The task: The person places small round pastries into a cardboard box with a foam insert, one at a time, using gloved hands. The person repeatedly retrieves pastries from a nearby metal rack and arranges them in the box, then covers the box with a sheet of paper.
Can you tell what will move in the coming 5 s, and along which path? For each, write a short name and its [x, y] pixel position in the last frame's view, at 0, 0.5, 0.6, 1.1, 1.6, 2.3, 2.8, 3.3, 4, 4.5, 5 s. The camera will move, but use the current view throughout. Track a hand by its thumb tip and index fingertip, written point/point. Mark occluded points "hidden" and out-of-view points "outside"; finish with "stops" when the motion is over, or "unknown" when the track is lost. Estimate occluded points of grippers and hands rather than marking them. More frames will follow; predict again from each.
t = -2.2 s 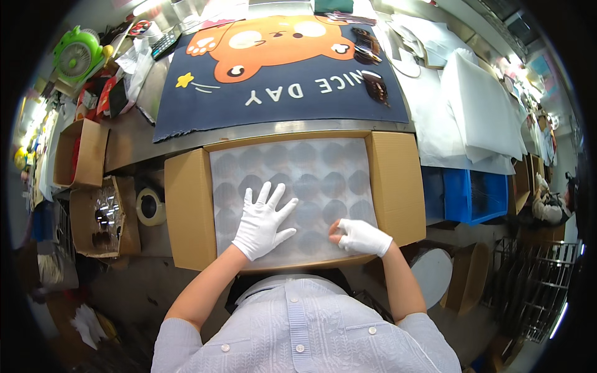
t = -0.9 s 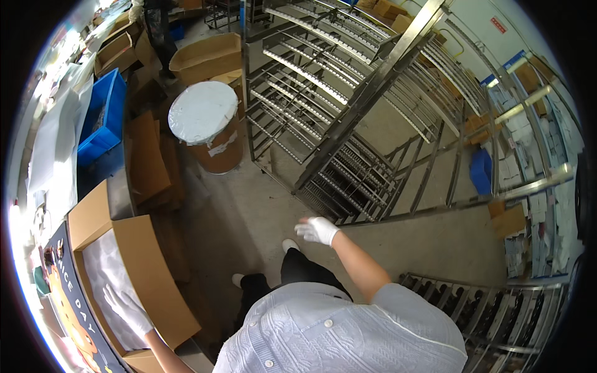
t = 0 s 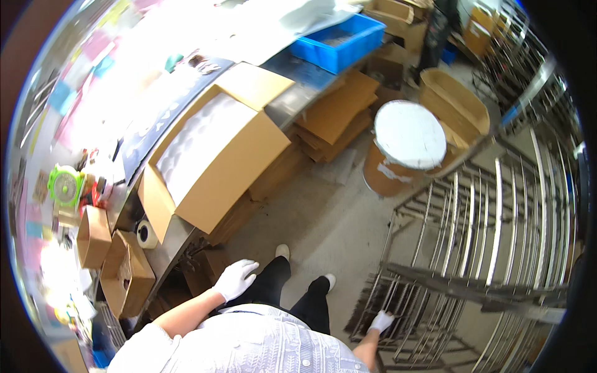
metal lens rack: [387, 311] [355, 262] [353, 240] [339, 131] [339, 108] [141, 103] [126, 119] [138, 115] stops
thin metal rods: hidden hidden hidden hidden hidden hidden [140, 117] [147, 111] [210, 74] [204, 71] [221, 58]
stack of brown lenses: hidden hidden hidden hidden hidden [158, 116] [156, 135] stops
left hand: [252, 277]/[253, 267] [213, 157]/[209, 141] [222, 152]/[217, 137] [219, 159]/[213, 144] [208, 168]/[199, 154] [205, 160]/[197, 150] [131, 137]/[126, 134] [135, 138]/[133, 140] stops
right hand: [384, 311]/[387, 313] [371, 283]/[374, 282] [372, 260]/[377, 259] [352, 144]/[358, 141] [366, 116]/[370, 113] [152, 97]/[155, 93] [178, 90]/[182, 92] [182, 89]/[184, 95] [214, 51]/[213, 53] [207, 51]/[204, 53] [246, 21]/[242, 23]

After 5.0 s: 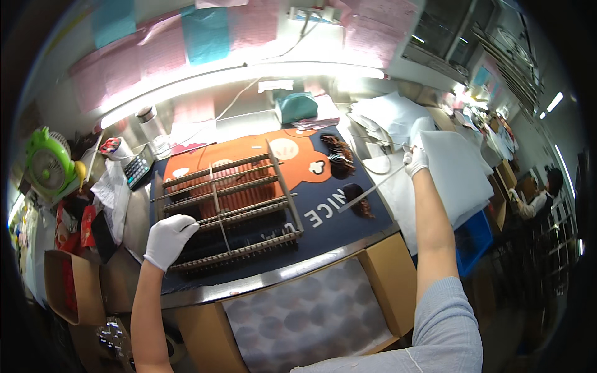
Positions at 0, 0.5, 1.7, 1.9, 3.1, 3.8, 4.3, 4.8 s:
metal lens rack: [229, 212] [219, 207] [224, 199] [224, 199] [262, 176] [260, 335] [348, 331] outside
thin metal rods: [375, 187] [503, 237] hidden hidden hidden hidden hidden hidden
left hand: [197, 226]/[194, 223] [177, 220]/[173, 223] [180, 209]/[173, 213] [180, 207]/[173, 212] [193, 209]/[188, 215] [201, 313]/[207, 313] [316, 363]/[306, 351] outside
right hand: [413, 145]/[410, 146] [460, 229]/[459, 230] [447, 314]/[448, 311] [438, 322]/[439, 319] [443, 308]/[452, 292] [383, 320]/[358, 234] [440, 321]/[428, 312] outside

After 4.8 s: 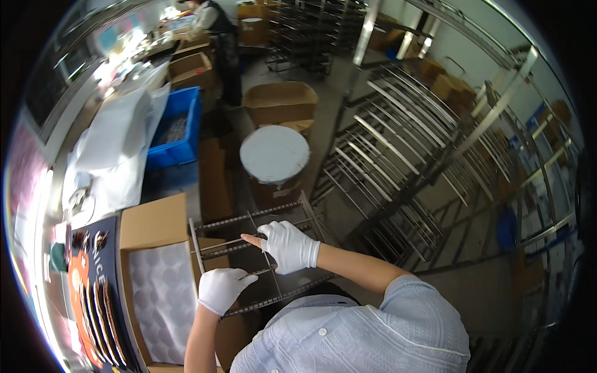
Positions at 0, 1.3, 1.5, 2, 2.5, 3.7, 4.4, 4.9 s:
metal lens rack: [263, 259] [402, 241] hidden hidden hidden hidden hidden hidden
stack of brown lenses: [113, 322] [113, 322] [113, 322] [113, 322] [119, 321] [123, 339] [185, 358] [190, 357]
left hand: [254, 279]/[243, 279] [302, 284]/[299, 282] [280, 283]/[278, 279] [180, 318]/[163, 322] [155, 326]/[139, 333] [118, 328]/[119, 360] [178, 358]/[172, 353] [185, 356]/[178, 353]
right hand: [273, 263]/[247, 234] [433, 237]/[435, 221] [387, 240]/[382, 227] [169, 285]/[172, 274] [111, 268]/[106, 269] [108, 322]/[118, 327] [170, 339]/[169, 334] [147, 288]/[149, 279]

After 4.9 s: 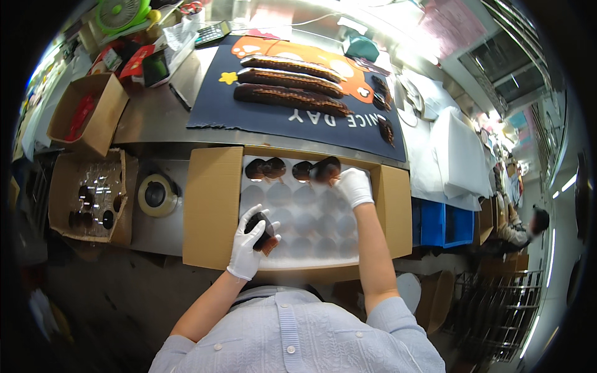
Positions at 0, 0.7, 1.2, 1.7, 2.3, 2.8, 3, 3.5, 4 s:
stack of brown lenses: [260, 231] [272, 217] [254, 232] [266, 249] [274, 227] [262, 228] [255, 230] [229, 220] [276, 227]
left hand: [262, 223]/[261, 207] [282, 213]/[278, 199] [251, 218]/[258, 209] [259, 233]/[268, 224] [283, 227]/[277, 213] [274, 225]/[270, 212] [261, 221]/[263, 212] [224, 206]/[229, 194] [284, 222]/[283, 216]
right hand: [332, 179]/[339, 182] [285, 230]/[285, 225] [281, 224]/[284, 219] [337, 209]/[346, 211] [286, 245]/[286, 246] [276, 248]/[279, 248] [284, 247]/[289, 246] [318, 234]/[328, 234] [310, 249]/[309, 244]

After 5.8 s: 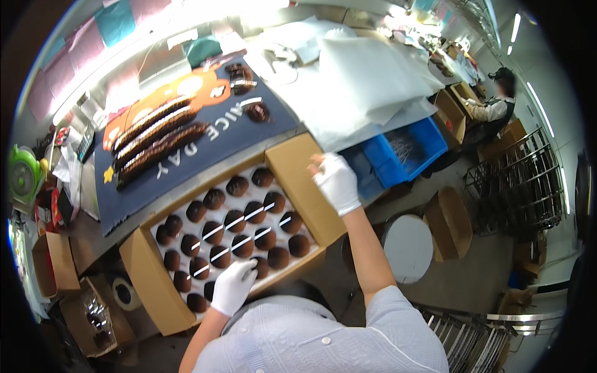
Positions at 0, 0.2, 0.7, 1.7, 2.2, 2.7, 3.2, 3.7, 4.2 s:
stack of brown lenses: [161, 152] [161, 152] [161, 152] [161, 152] [161, 152] [167, 152] [140, 181] [148, 224] [189, 273]
white foam sheet: [373, 75] [382, 70] [350, 78] [233, 238] [222, 243] [221, 248] stops
left hand: [255, 273]/[255, 264] [239, 274]/[237, 266] [203, 260]/[185, 247] [185, 258]/[158, 235] [219, 261]/[196, 241] [142, 188]/[119, 178] [139, 193]/[124, 173] [142, 226]/[129, 217] [182, 268]/[176, 254]
right hand: [309, 169]/[315, 159] [351, 96]/[358, 94] [361, 113]/[361, 116] [249, 228]/[252, 210] [252, 217]/[251, 213] [221, 128]/[212, 117] [126, 173]/[130, 166] [153, 212]/[157, 219] [187, 254]/[193, 248]

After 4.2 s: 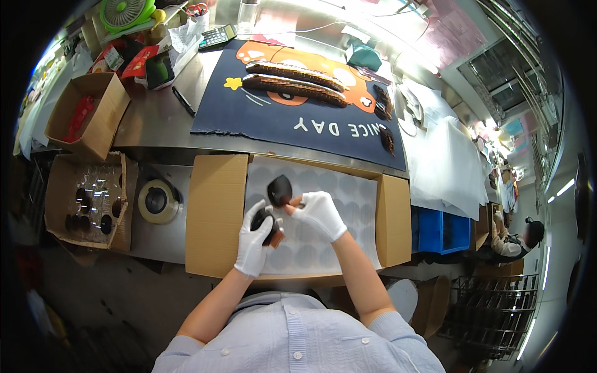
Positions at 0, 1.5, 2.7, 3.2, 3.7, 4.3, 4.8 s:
stack of brown lenses: [266, 227] [262, 256] [262, 237] [261, 245] [261, 231] [230, 220] [248, 228]
left hand: [271, 218]/[265, 202] [264, 245]/[266, 235] [269, 225]/[250, 210] [266, 235]/[249, 217] [272, 228]/[264, 214] [221, 207]/[230, 195] [247, 214]/[246, 199]
right hand: [285, 209]/[289, 208] [293, 216]/[301, 217] [333, 219]/[340, 218] [286, 214]/[291, 214] [279, 247]/[278, 244] [278, 244]/[284, 243] [357, 244]/[365, 247]

